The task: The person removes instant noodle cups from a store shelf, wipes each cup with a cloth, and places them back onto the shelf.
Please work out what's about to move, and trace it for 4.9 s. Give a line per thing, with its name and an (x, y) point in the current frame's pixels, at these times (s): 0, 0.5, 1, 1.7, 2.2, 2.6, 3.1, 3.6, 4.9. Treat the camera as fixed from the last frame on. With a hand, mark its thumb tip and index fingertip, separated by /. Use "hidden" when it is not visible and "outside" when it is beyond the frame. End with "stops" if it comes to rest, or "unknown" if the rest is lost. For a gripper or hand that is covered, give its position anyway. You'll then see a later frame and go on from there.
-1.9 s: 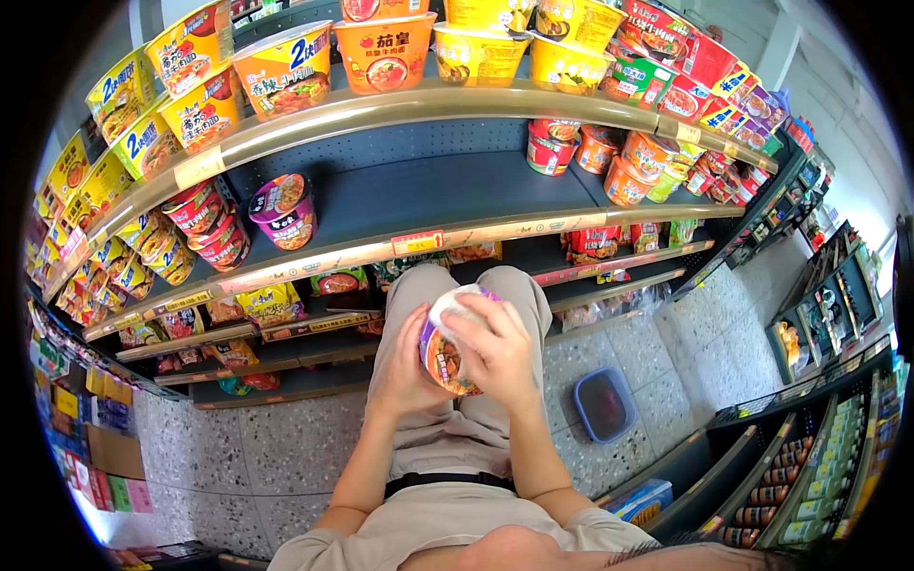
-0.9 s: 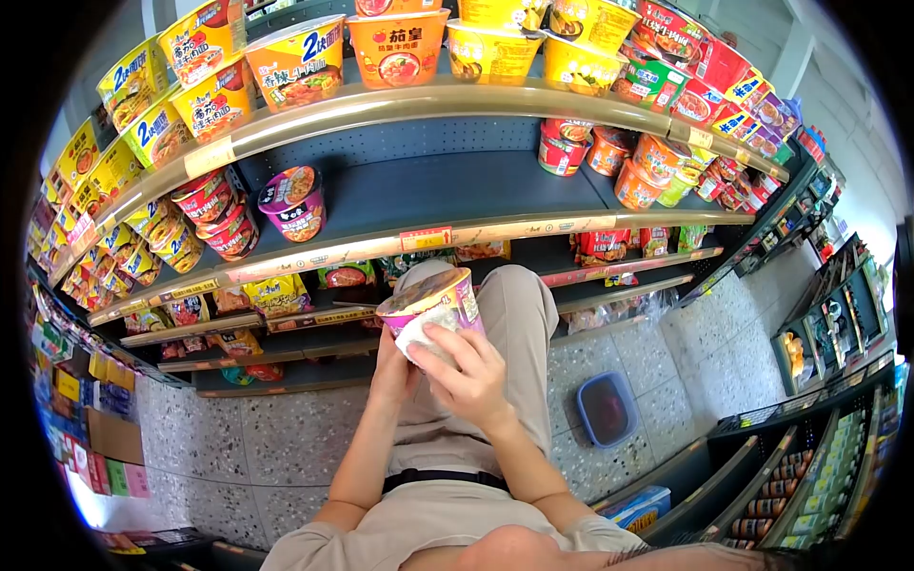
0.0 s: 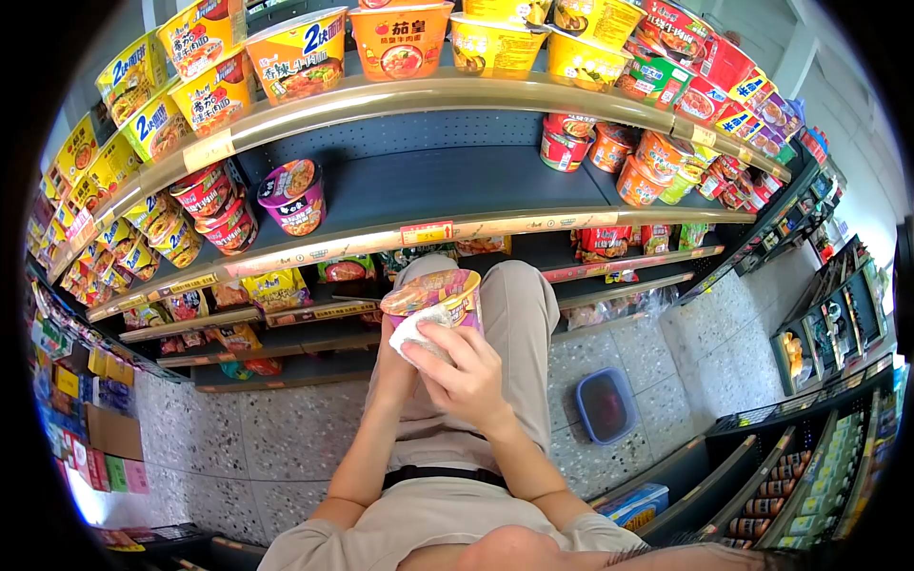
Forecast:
purple instant noodle cup: (434, 313) (432, 321) (424, 307) (439, 331) (439, 326) (432, 326) (433, 330) (432, 314) (410, 314)
white cloth: (417, 334) (530, 293) (420, 340) (500, 323) (497, 321) (464, 319) (482, 313) (438, 337) (479, 321)
left hand: (432, 325)/(413, 297) (416, 327)/(406, 299) (405, 318)/(404, 299) (392, 332)/(421, 310) (396, 317)/(408, 294) (413, 333)/(409, 300) (414, 339)/(411, 303) (411, 327)/(411, 300) (364, 320)/(384, 298)
right hand: (430, 363)/(414, 348) (529, 306)/(529, 287) (436, 372)/(417, 359) (497, 321)/(499, 301) (493, 329)/(494, 312) (461, 354)/(454, 335) (489, 327)/(484, 304) (450, 370)/(433, 357) (490, 329)/(489, 310)

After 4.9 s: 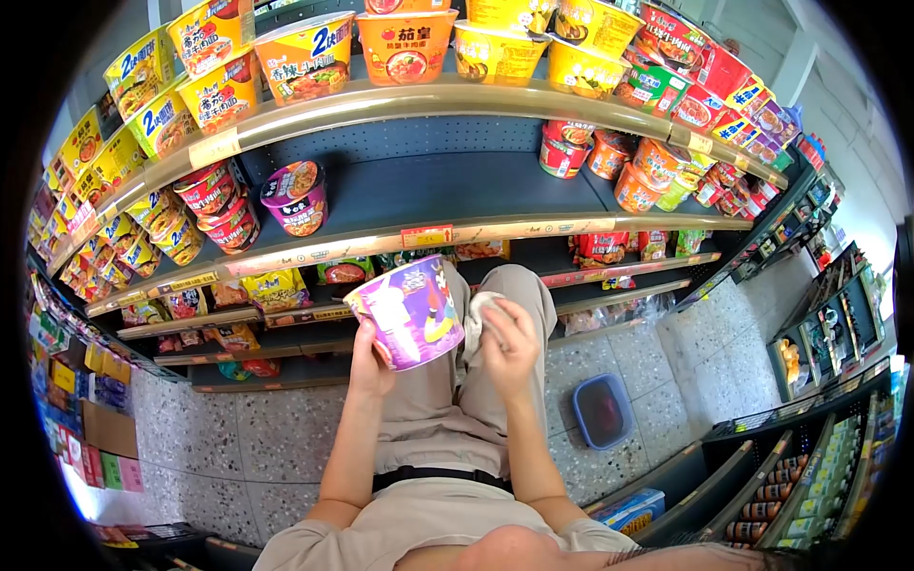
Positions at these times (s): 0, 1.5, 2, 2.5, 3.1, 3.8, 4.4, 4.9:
purple instant noodle cup: (410, 314) (422, 319) (431, 327) (428, 311) (416, 313) (407, 315) (427, 322) (430, 313)
white cloth: (478, 321) (445, 332) (486, 313) (423, 348) (495, 321) (479, 324) (491, 339) (491, 337)
left hand: (365, 319)/(385, 298) (405, 332)/(394, 298) (412, 350)/(401, 301) (407, 327)/(397, 300) (380, 324)/(389, 300) (361, 324)/(386, 298) (375, 329)/(395, 299) (379, 316)/(397, 290)
right hand: (489, 330)/(488, 311) (454, 359)/(450, 337) (492, 327)/(490, 305) (436, 376)/(421, 364) (507, 327)/(509, 307) (490, 328)/(490, 308) (495, 329)/(496, 310) (493, 334)/(495, 317)

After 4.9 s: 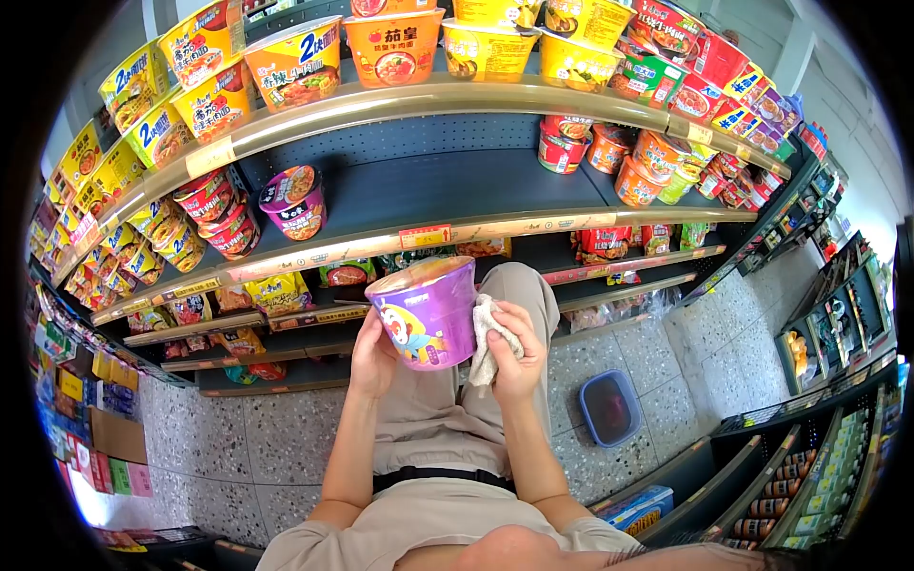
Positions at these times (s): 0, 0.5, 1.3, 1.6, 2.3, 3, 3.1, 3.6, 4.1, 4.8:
purple instant noodle cup: (426, 314) (427, 315) (427, 320) (423, 310) (430, 325) (445, 315) (446, 313) (433, 313) (435, 319) (421, 305)
white cloth: (487, 337) (452, 332) (461, 330) (424, 340) (490, 334) (509, 330) (508, 329) (490, 325) (458, 319) (422, 342)
left hand: (375, 318)/(393, 291) (417, 339)/(403, 302) (408, 333)/(403, 304) (400, 326)/(392, 302) (386, 342)/(411, 308) (397, 326)/(410, 301) (398, 320)/(412, 297) (422, 342)/(409, 299) (434, 352)/(410, 299) (399, 328)/(394, 301)
right hand: (489, 334)/(491, 317) (456, 364)/(447, 346) (471, 361)/(463, 341) (436, 367)/(422, 352) (489, 322)/(488, 307) (507, 331)/(512, 313) (505, 330)/(508, 313) (487, 339)/(489, 319) (467, 342)/(459, 324) (435, 374)/(416, 362)

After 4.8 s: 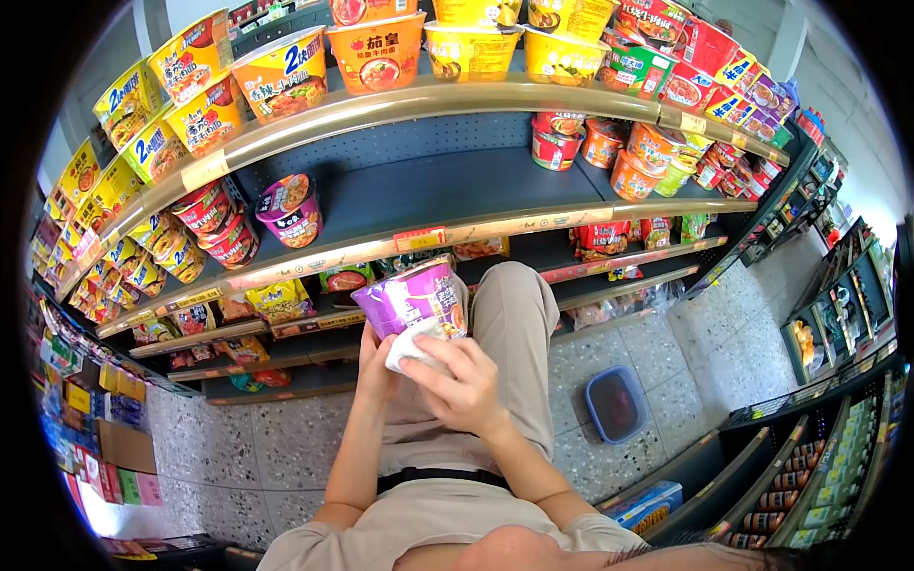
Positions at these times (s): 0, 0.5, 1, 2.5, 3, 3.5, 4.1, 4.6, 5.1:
purple instant noodle cup: (416, 307) (419, 326) (390, 303) (276, 197) (276, 193) stops
white cloth: (414, 344) (481, 334) (456, 316) (325, 186) (323, 185) (330, 190) (451, 194) (551, 178) (552, 176)
left hand: (394, 331)/(390, 304) (383, 345)/(393, 310) (345, 315)/(358, 285) (266, 204)/(245, 182) (265, 199)/(244, 178) (265, 198)/(246, 180) (357, 223)/(352, 206) (520, 173)/(510, 148) (557, 136)/(550, 127)
right hand: (428, 375)/(407, 364) (477, 318)/(474, 298) (441, 298)/(441, 273) (309, 177)/(307, 161) (304, 174)/(303, 166) (318, 183)/(317, 167) (446, 187)/(451, 171) (557, 164)/(565, 159) (553, 167)/(562, 159)

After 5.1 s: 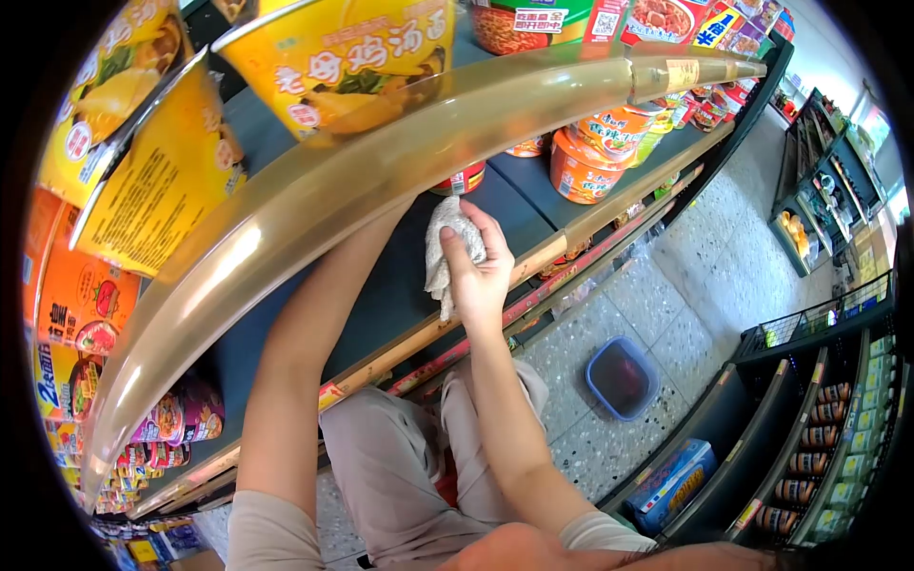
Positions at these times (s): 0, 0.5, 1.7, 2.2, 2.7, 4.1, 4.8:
red and black instant noodle cup: hidden (437, 196) outside outside outside outside outside
white cloth: (450, 250) (463, 257) outside (528, 485) (436, 535) outside (490, 485)
left hand: (445, 146)/(432, 132) (432, 193)/(410, 160) (417, 566)/(349, 529) (422, 560)/(329, 545) (424, 560)/(345, 550) (425, 568)/(344, 563) outside/(322, 542)
right hand: (445, 234)/(459, 209) (465, 239)/(478, 213) outside (541, 478)/(542, 450) (448, 524)/(444, 507) outside (497, 492)/(497, 475)

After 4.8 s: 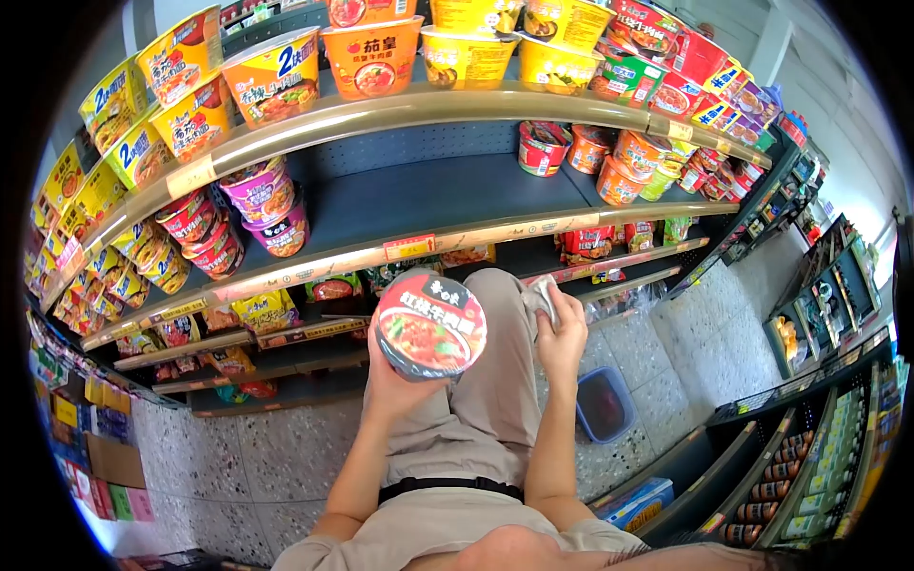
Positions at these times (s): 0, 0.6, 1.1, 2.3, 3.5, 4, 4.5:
red and black instant noodle cup: (430, 327) (422, 320) (413, 333) (394, 321) (412, 332) stops
white cloth: (541, 300) (405, 346) (503, 298) (420, 366) (462, 328) (412, 345) (464, 320)
left hand: (450, 379)/(391, 313) (409, 337)/(404, 316) (395, 342)/(386, 317) (376, 333)/(371, 313) (382, 345)/(379, 316) (411, 349)/(386, 317) (409, 346)/(387, 316)
right hand: (542, 313)/(550, 287) (422, 371)/(398, 354) (504, 319)/(508, 291) (438, 386)/(415, 375) (461, 353)/(463, 328) (431, 372)/(407, 354) (474, 351)/(463, 328)

